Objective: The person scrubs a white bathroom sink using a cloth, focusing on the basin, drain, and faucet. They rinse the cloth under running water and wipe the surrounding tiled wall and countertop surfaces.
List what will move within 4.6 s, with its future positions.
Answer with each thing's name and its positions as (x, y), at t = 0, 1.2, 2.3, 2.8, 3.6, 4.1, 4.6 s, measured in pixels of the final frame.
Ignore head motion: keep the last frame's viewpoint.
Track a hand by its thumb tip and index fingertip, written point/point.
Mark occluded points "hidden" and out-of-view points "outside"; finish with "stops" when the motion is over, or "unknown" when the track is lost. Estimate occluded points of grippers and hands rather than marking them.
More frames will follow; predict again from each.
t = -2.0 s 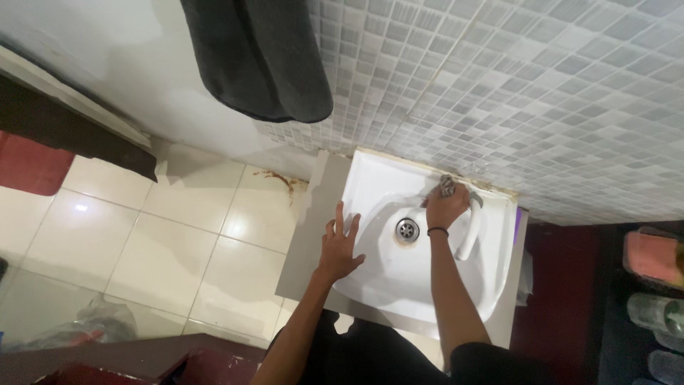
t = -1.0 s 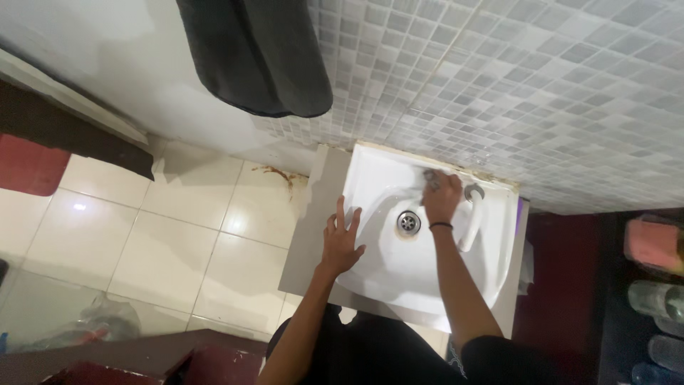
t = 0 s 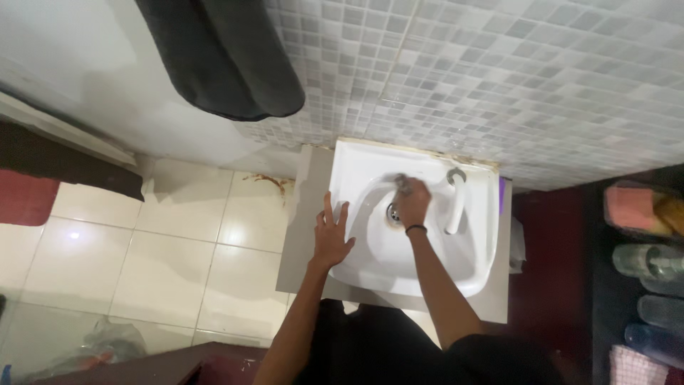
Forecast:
small gray checkered cloth: (403, 184) (431, 167) (465, 166) (461, 167) (463, 171) stops
left hand: (353, 241)/(346, 203) (428, 173)/(434, 163) (467, 174)/(475, 167) (460, 178)/(470, 169) (454, 176)/(460, 166) stops
right hand: (404, 189)/(404, 180) (507, 233)/(505, 223) (498, 216)/(505, 199) (498, 216)/(507, 199) (469, 182)/(480, 171) (466, 187)/(482, 179) (467, 188)/(482, 176)

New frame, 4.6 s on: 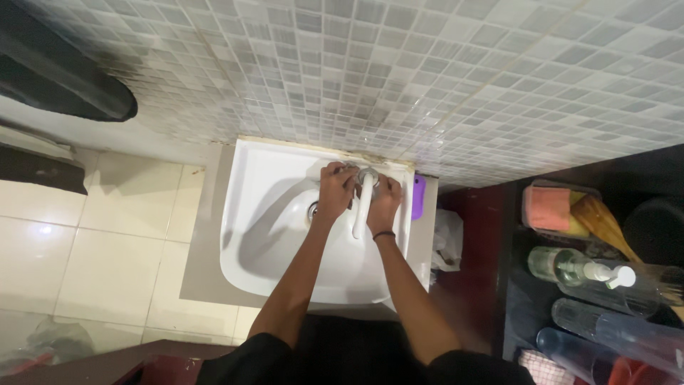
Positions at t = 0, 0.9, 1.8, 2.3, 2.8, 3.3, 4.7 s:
small gray checkered cloth: (359, 173) (356, 174) (363, 158) (369, 155) (366, 161) (375, 194) (385, 173)
left hand: (351, 178)/(356, 168) (349, 181)/(354, 170) (366, 175)/(371, 173) (373, 170)/(372, 170) (368, 168)/(375, 168) (360, 185)/(362, 177) (364, 217)/(362, 180)
right hand: (364, 190)/(379, 177) (369, 182)/(376, 170) (373, 205)/(382, 180) (381, 202)/(382, 184) (383, 201)/(384, 185) (383, 204)/(383, 189) (382, 170)/(390, 171)

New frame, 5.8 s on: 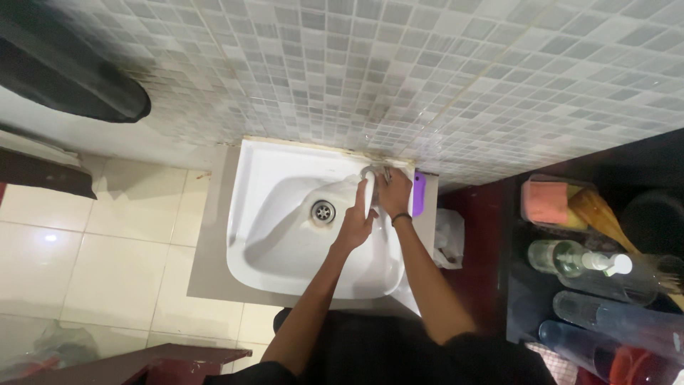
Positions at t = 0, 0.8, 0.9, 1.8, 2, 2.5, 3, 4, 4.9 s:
small gray checkered cloth: (383, 176) (362, 196) (363, 185) (360, 182) (358, 198) (356, 201) (356, 208) (356, 218) (355, 221)
left hand: (368, 215)/(362, 178) (369, 216)/(362, 196) (373, 225)/(365, 209) (359, 234)/(359, 223) (352, 230)/(352, 212) (357, 195)/(358, 197) (354, 203)/(354, 199) (346, 213)/(350, 205) (343, 210)/(344, 210)
right hand: (379, 174)/(385, 173) (359, 207)/(356, 194) (362, 194)/(359, 185) (363, 176)/(360, 171) (368, 191)/(375, 182) (373, 194)/(370, 187) (372, 199)/(364, 202) (364, 220)/(363, 209) (359, 216)/(369, 208)

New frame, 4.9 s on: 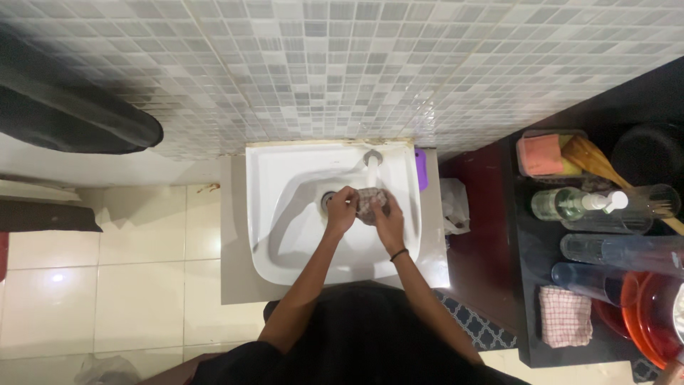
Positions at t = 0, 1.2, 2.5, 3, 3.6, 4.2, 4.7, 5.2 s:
small gray checkered cloth: (369, 204) (368, 190) (388, 181) (387, 198) (380, 207) (374, 204) (377, 198) (381, 199)
left hand: (355, 196)/(356, 197) (359, 186)/(356, 182) (370, 186)/(371, 184) (370, 198)/(372, 196) (367, 197)/(366, 199) (360, 198)/(361, 195) (361, 192)/(363, 190) (366, 189)/(366, 189)
right hand: (374, 199)/(381, 190) (376, 177)/(381, 177) (397, 174)/(399, 173) (398, 193)/(399, 187) (389, 200)/(393, 199) (384, 192)/(386, 192) (390, 195)/(389, 187) (386, 199)/(387, 192)

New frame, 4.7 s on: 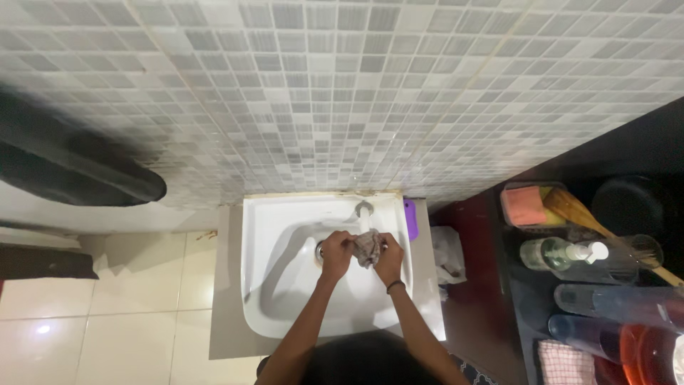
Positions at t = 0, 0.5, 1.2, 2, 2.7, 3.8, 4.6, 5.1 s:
small gray checkered cloth: (366, 247) (370, 248) (364, 243) (365, 246) (365, 243) (366, 246) (391, 214) (387, 247)
left hand: (350, 241)/(352, 239) (355, 239)/(355, 238) (356, 240)/(353, 241) (351, 243)/(354, 243) (355, 237)/(355, 238) (349, 267)/(349, 259) (348, 291)/(348, 286) (371, 257)/(357, 236)
right hand: (378, 244)/(377, 236) (375, 248)/(376, 241) (378, 235)/(378, 237) (378, 235)/(377, 236) (382, 234)/(387, 228) (360, 262)/(359, 238) (389, 224)/(387, 208) (390, 261)/(385, 240)

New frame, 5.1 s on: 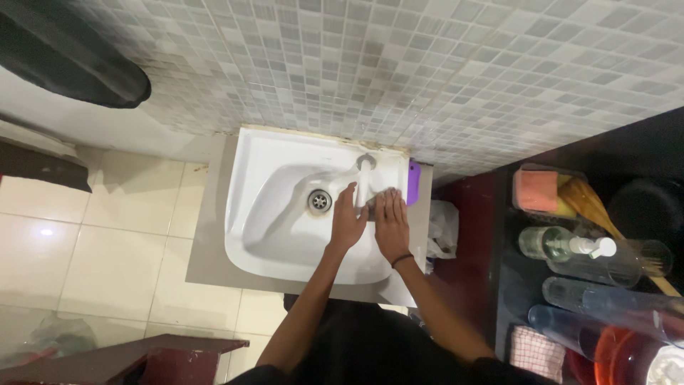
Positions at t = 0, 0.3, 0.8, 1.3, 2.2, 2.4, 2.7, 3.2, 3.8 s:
small gray checkered cloth: (383, 201) (383, 171) (389, 212) (397, 167) (394, 207) (393, 173) (383, 180) (385, 169) (383, 191)
right hand: (382, 216)/(381, 193) (383, 183)/(379, 160) (392, 227)/(387, 204) (400, 176)/(405, 153) (397, 214)/(397, 194) (396, 182)/(394, 161) (384, 188)/(381, 175) (386, 179)/(380, 163) (383, 200)/(382, 183)

